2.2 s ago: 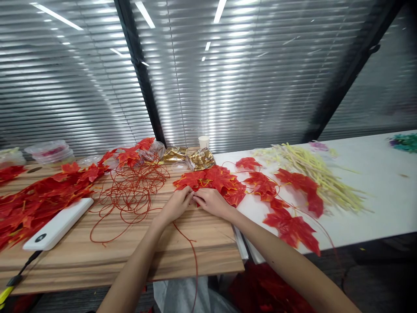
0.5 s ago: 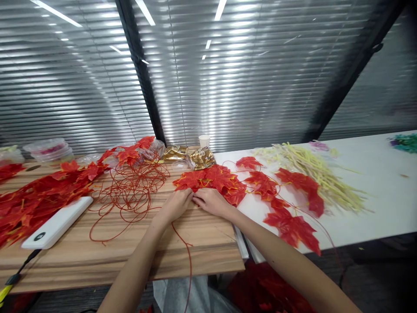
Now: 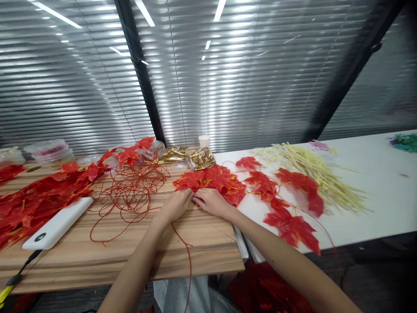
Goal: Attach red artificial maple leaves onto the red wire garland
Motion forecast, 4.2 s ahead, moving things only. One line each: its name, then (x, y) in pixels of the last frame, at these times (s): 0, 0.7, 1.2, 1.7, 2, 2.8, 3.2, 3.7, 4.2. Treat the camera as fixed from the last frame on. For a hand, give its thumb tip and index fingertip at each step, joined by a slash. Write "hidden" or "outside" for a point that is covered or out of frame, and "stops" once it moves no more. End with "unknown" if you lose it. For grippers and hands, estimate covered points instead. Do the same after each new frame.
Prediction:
left hand: (193, 194)/(191, 200) (192, 194)/(191, 200) (192, 194)/(191, 200) (192, 196)/(192, 201) (193, 193)/(192, 198) (190, 184)/(190, 190) (191, 185)/(193, 189) (192, 185)/(192, 191) (186, 181)/(184, 183)
right hand: (194, 199)/(194, 201) (195, 199)/(194, 200) (194, 199)/(194, 200) (194, 200)/(194, 201) (195, 198)/(196, 201) (211, 175)/(206, 176) (226, 165)/(222, 166) (235, 161)/(230, 161) (239, 159)/(233, 160)

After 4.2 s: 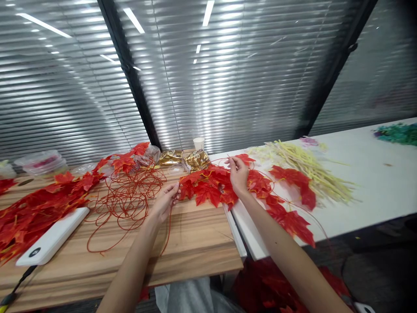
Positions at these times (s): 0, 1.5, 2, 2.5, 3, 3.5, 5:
orange-red maple leaf sprig: (126, 161) (126, 161) (123, 151) (118, 135) (193, 168) (193, 175) (175, 183)
left hand: (182, 185)/(180, 187) (120, 159)/(122, 158) unknown
right hand: (232, 160)/(227, 161) (217, 167)/(215, 166) (213, 170)/(211, 169) (207, 175)/(203, 176) (205, 179)/(202, 179) (203, 186)/(198, 186) (198, 186)/(193, 188)

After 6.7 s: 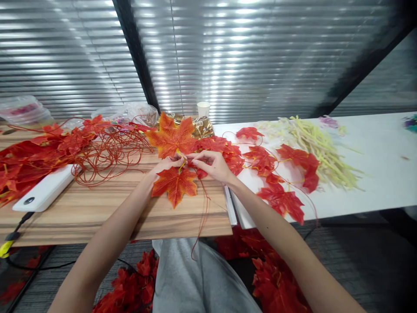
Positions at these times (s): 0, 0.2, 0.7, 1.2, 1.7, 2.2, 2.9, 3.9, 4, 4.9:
orange-red maple leaf sprig: (175, 160) (175, 160) (175, 161) (176, 161) (179, 160) (180, 164) (182, 166) (177, 165) (181, 159) (245, 130)
right hand: (194, 162)/(192, 163) (193, 163)/(192, 165) (193, 163)/(192, 165) (193, 163)/(191, 164) (193, 162)/(188, 160) (194, 159)/(190, 158) (194, 160)/(190, 161) (196, 155)/(191, 159) (198, 152)/(194, 155) (238, 133)/(231, 136)

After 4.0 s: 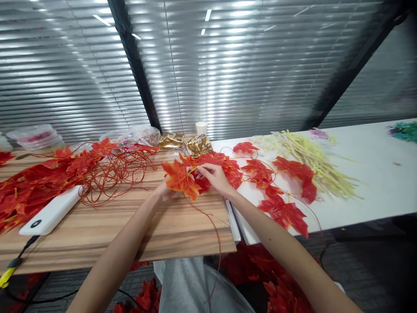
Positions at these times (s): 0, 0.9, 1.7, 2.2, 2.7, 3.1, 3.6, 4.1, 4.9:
red wire garland with maple leaves: (219, 170) (214, 170) (207, 173) (219, 173) (213, 172) (215, 171) stops
orange-red maple leaf sprig: (184, 176) (241, 146) (204, 167) hidden hidden hidden hidden hidden hidden
red maple leaf sprig: (142, 149) (142, 149) (142, 149) (142, 149) (142, 149) (142, 149) (143, 146) (144, 147) (143, 163)
left hand: (188, 170)/(192, 171) (192, 181)/(196, 177) (188, 171)/(185, 169) (189, 175)/(189, 170) (165, 157)/(167, 151) (139, 156)/(139, 143) (139, 144)/(137, 150) (140, 150)/(138, 154) (136, 169)/(137, 169)
right hand: (200, 168)/(195, 171) (235, 149)/(229, 152) (218, 157)/(219, 159) (193, 178)/(187, 173) (190, 181)/(186, 182) (187, 185)/(183, 188) stops

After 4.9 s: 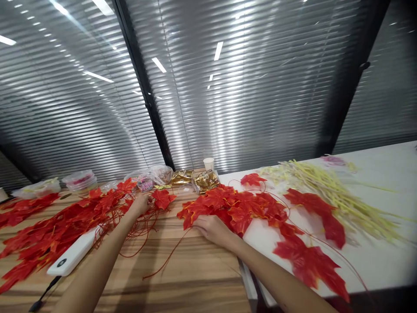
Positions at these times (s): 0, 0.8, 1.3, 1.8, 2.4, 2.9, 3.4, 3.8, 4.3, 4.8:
red maple leaf sprig: (158, 200) (175, 187) (189, 205) stops
left hand: (152, 205)/(153, 205) (187, 193)/(186, 190) (197, 210)/(198, 209) (199, 214)/(200, 212) stops
right hand: (197, 226)/(191, 229) (201, 217)/(196, 218) (202, 215)/(199, 214) stops

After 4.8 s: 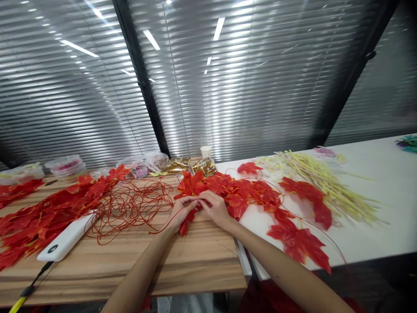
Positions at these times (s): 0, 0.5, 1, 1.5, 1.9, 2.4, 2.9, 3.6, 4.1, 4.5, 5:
left hand: (199, 202)/(200, 199) (200, 204)/(201, 201) (199, 205)/(202, 202) (199, 207)/(203, 205) (198, 209)/(200, 212) (198, 209)/(202, 210) (198, 209)/(203, 209) (198, 209)/(202, 210) (198, 210)/(201, 211) stops
right hand: (201, 200)/(197, 201) (200, 202)/(196, 202) (199, 202)/(194, 203) (198, 204)/(194, 205) (197, 206)/(194, 208) stops

